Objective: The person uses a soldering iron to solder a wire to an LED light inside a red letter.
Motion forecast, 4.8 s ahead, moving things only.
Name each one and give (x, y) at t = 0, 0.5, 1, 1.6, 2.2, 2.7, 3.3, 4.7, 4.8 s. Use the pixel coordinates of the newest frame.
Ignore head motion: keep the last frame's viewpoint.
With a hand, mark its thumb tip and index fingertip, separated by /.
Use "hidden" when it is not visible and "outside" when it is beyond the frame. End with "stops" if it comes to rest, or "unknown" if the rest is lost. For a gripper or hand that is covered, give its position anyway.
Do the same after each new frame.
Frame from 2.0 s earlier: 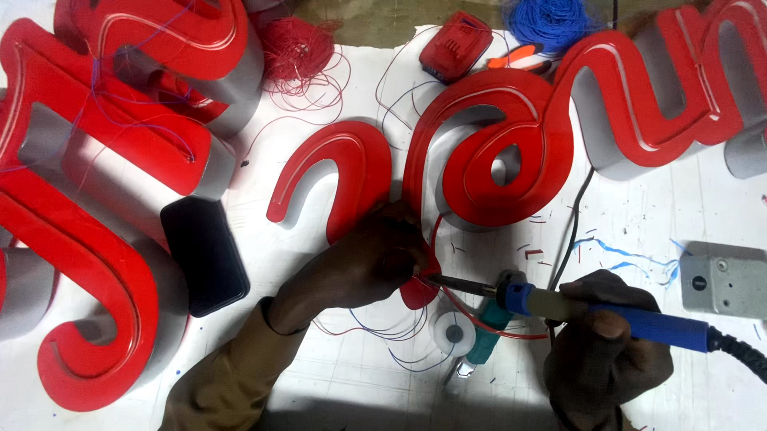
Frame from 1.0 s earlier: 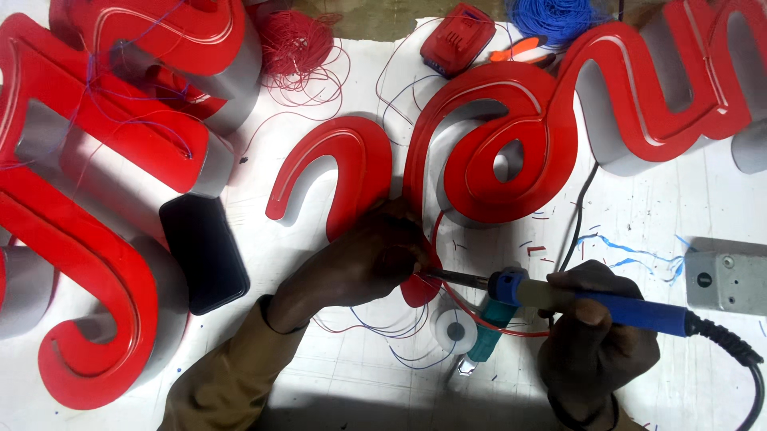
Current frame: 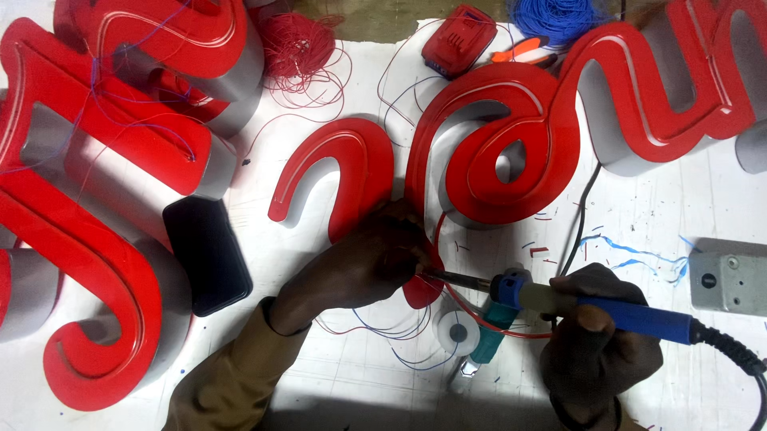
blue and grey soldering iron: (543, 298) (544, 299) (544, 300) (546, 300) (546, 300) (543, 301) (543, 299) (648, 278) (664, 277)
right hand: (596, 307)/(572, 288) (598, 306)/(571, 292) (596, 308)/(575, 290) (601, 306)/(575, 292) (594, 304)/(572, 290) (589, 310)/(570, 289) (589, 305)/(575, 289) (751, 269)/(723, 273) outside/(740, 272)

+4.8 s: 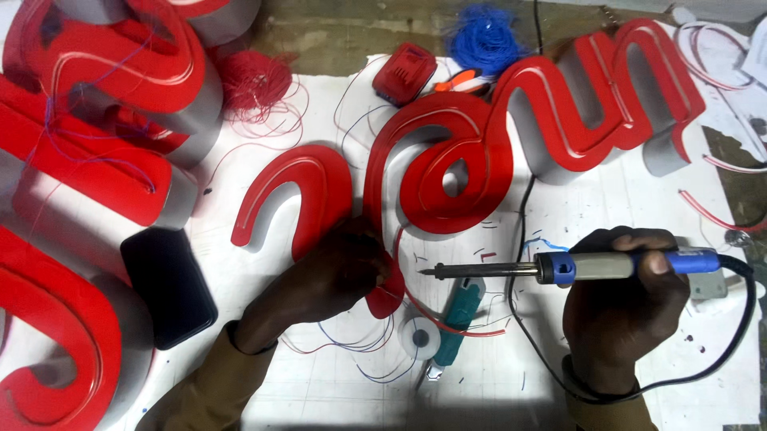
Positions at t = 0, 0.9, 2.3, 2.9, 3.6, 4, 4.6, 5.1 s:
blue and grey soldering iron: (581, 267) (581, 241) (505, 219) (413, 247) (388, 227) (441, 177) (444, 47) (445, 61)
left hand: (380, 278)/(384, 284) (382, 279)/(384, 285) (379, 283)/(385, 275) (414, 283)/(430, 274) (394, 245)/(408, 237) (448, 201)/(457, 203) (451, 60)/(466, 71) (448, 81)/(461, 84)
right hand: (654, 259)/(635, 257) (652, 272)/(628, 255) (543, 245)/(540, 218) (428, 301)/(434, 254) (413, 290)/(400, 262) (492, 246)/(477, 222) outside outside

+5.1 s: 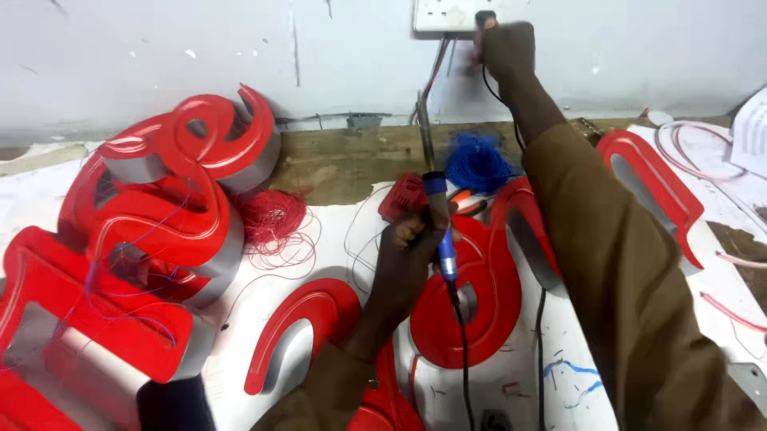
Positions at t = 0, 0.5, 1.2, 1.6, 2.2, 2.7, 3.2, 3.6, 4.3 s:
blue and grey soldering iron: (439, 204) (432, 261) (457, 345) (447, 349) (497, 358) (549, 375) (537, 382) (527, 392) (520, 390)
left hand: (443, 222)/(456, 221) (449, 287)/(455, 260) (474, 394)/(469, 374) (469, 375)/(471, 362) outside/(446, 423) outside outside outside outside
right hand: (485, 25)/(478, 53) (476, 253)/(474, 264) (479, 394)/(473, 353) outside/(452, 423) (577, 426)/(536, 353) (629, 394)/(574, 374) (592, 402)/(564, 380) outside/(558, 403) (558, 418)/(541, 380)

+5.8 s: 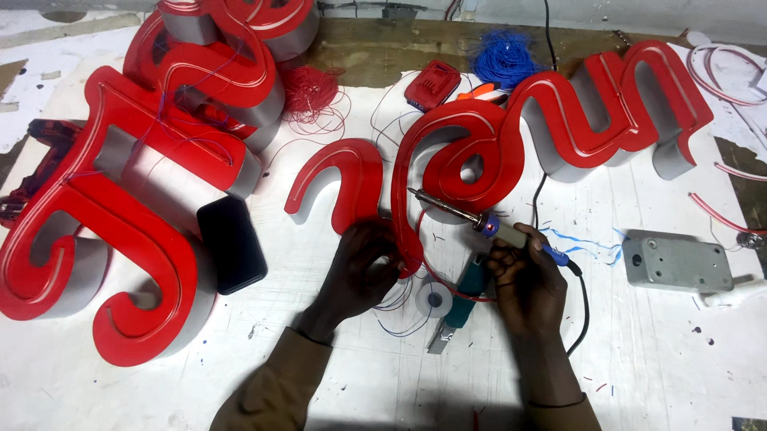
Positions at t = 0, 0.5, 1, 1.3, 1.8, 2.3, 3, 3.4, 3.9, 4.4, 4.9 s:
blue and grey soldering iron: (506, 232) (509, 230) (512, 230) (512, 229) (525, 234) (537, 230) (529, 229) (527, 230) (521, 228) stops
left hand: (405, 261)/(396, 258) (388, 236)/(386, 225) (399, 227)/(404, 226) (402, 231)/(403, 222) (379, 231)/(381, 225) (388, 231)/(394, 226) (399, 239)/(389, 236) (399, 239)/(389, 231) (400, 236)/(388, 229) (403, 237)/(391, 230) (402, 238)/(391, 234)
right hand: (535, 244)/(520, 226) (541, 243)/(524, 225) (544, 243)/(527, 224) (539, 245)/(527, 228) (556, 247)/(543, 232) (570, 244)/(556, 228) (561, 241)/(546, 228) (556, 244)/(547, 233) (550, 241)/(542, 232) (544, 240)/(532, 226) (546, 242)/(533, 228)

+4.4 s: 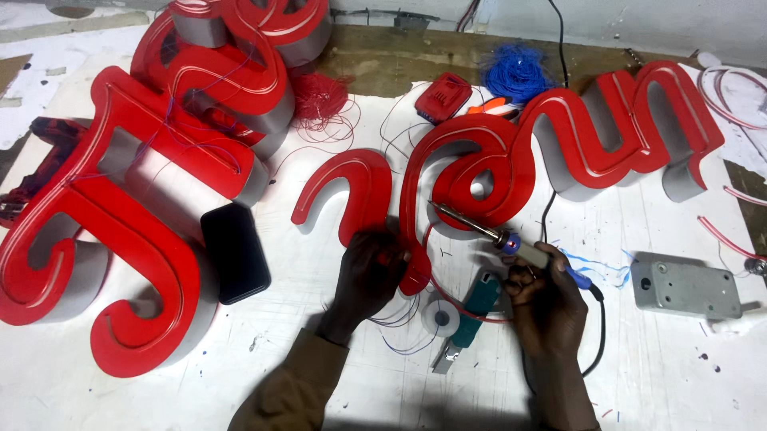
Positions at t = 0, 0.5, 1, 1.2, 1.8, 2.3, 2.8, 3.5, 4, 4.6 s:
blue and grey soldering iron: (526, 251) (527, 253) (529, 254) (526, 254) (528, 258) (510, 254) (486, 272) (520, 272) (491, 269) (500, 260)
left hand: (409, 255)/(397, 248) (408, 256)/(398, 252) (407, 257)/(395, 244) (404, 251)/(394, 243) (401, 249)/(394, 248) (400, 258)/(402, 252) (440, 294)/(445, 286) (401, 253)/(396, 244) (402, 263)/(387, 268) (401, 254)/(392, 240)
right hand: (552, 264)/(541, 249) (555, 267)/(542, 251) (560, 268)/(544, 253) (553, 269)/(540, 252) (561, 267)/(536, 251) (526, 290)/(509, 259) (459, 309)/(464, 309) (497, 301)/(494, 312) (474, 300)/(466, 299) (483, 285)/(478, 292)

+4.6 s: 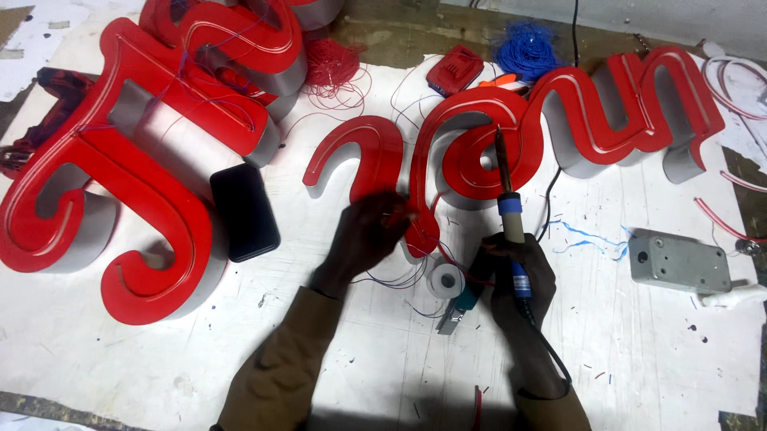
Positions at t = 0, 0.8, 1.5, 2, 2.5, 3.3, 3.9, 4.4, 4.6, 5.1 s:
blue and grey soldering iron: (512, 223) (499, 227) (499, 226) (503, 227) (503, 227) (556, 249) (543, 270) (523, 272) (521, 269) (572, 258)
left hand: (414, 217)/(405, 203) (401, 228)/(410, 226) (409, 226)/(415, 225) (402, 218)/(413, 214) (418, 226)/(417, 228) (416, 223)/(414, 228) (415, 226)/(422, 230) (421, 229)/(430, 228) (418, 228)/(431, 227) (411, 227)/(426, 230)
right hand: (493, 247)/(489, 253) (488, 254)/(475, 256) (488, 260)/(475, 254) (488, 262)/(476, 257) (489, 264)/(483, 257) (576, 275)/(587, 246) (601, 276)/(569, 269) (563, 283)/(549, 273) (557, 282)/(546, 267) (609, 247)/(588, 254)

